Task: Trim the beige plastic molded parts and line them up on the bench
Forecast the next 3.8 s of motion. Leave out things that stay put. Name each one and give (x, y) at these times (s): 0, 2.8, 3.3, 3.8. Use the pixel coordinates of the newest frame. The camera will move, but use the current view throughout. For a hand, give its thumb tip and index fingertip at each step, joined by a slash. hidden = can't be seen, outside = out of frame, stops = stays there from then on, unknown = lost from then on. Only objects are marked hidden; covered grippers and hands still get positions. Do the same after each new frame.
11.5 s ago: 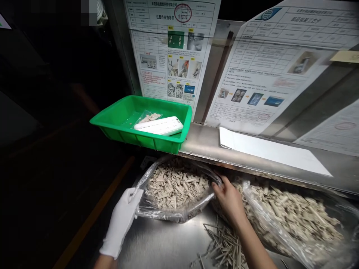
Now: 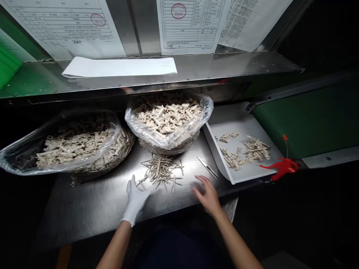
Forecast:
bunch of beige plastic runner scraps: (160, 170) (230, 207) hidden hidden
left hand: (149, 181)/(137, 172) (232, 197)/(229, 195) unknown
right hand: (198, 182)/(200, 174) (232, 198)/(232, 196) (225, 192)/(226, 191) (216, 190)/(216, 187)

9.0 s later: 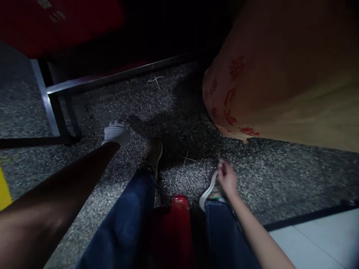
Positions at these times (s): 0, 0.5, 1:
left hand: (134, 134)/(133, 127) (142, 101)/(140, 96) (154, 84)/(151, 79)
right hand: (217, 166)/(220, 162) (183, 162)/(184, 157) (184, 161)/(186, 157)

